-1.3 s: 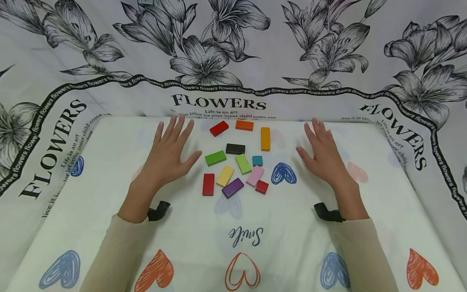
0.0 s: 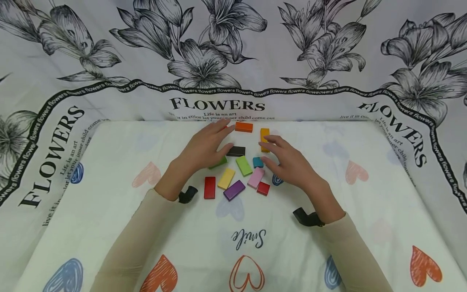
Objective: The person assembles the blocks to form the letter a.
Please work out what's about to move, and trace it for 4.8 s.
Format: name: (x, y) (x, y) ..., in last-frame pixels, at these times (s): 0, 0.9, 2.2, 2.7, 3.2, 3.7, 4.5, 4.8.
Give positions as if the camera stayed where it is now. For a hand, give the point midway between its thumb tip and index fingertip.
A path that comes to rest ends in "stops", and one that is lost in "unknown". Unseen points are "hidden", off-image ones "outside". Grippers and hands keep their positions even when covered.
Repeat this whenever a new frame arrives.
small teal block: (258, 162) (258, 162) (256, 162) (263, 159) (265, 157) stops
left hand: (229, 137) (250, 131) (262, 139) stops
right hand: (256, 153) (250, 164) (253, 166) (260, 161) (261, 158) stops

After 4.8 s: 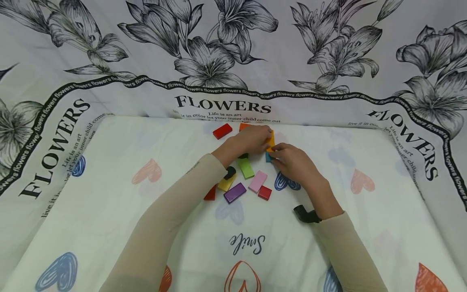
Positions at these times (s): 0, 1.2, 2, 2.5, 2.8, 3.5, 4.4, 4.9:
orange rectangular block: (244, 127) (244, 127) (244, 127) (244, 127) (244, 127) (244, 127) (244, 127) (258, 130)
left hand: (265, 144) (267, 142) (266, 143) (257, 137) (242, 135) (240, 140) (242, 132) (250, 130)

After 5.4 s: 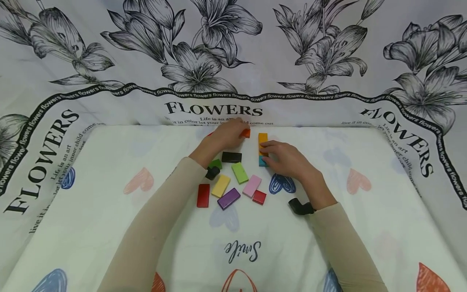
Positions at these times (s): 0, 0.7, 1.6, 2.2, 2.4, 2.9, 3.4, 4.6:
left hand: (243, 133) (243, 135) (250, 135) (251, 136) (251, 135) (251, 137) (251, 134) (213, 135)

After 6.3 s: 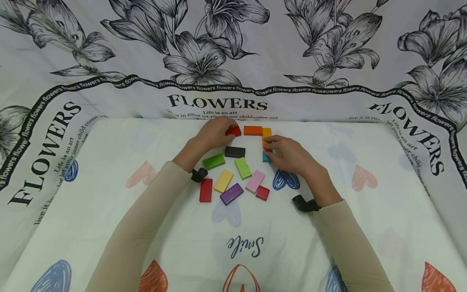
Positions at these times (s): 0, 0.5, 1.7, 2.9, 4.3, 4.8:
left hand: (230, 131) (232, 132) (233, 132) (234, 132) (248, 160) (259, 178)

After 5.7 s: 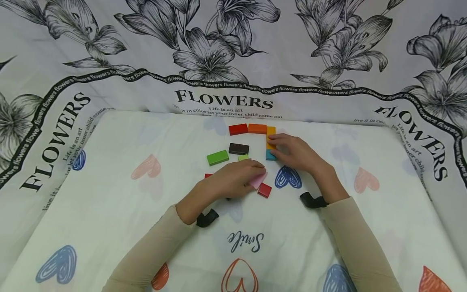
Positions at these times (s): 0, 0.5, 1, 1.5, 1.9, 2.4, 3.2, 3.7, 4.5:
pink rectangular block: (258, 180) (259, 179) (259, 179) (259, 179) (260, 179) (260, 177) (272, 172) stops
left hand: (256, 181) (257, 182) (256, 182) (257, 182) (258, 182) (258, 178) (270, 173) stops

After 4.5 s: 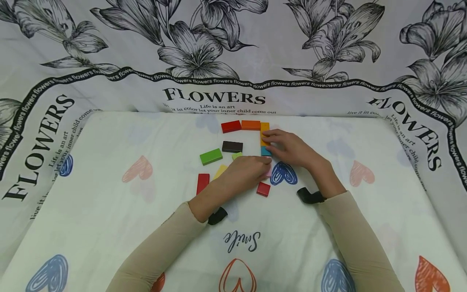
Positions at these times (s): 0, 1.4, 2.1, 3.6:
left hand: (265, 173) (265, 171) (248, 153) (232, 150)

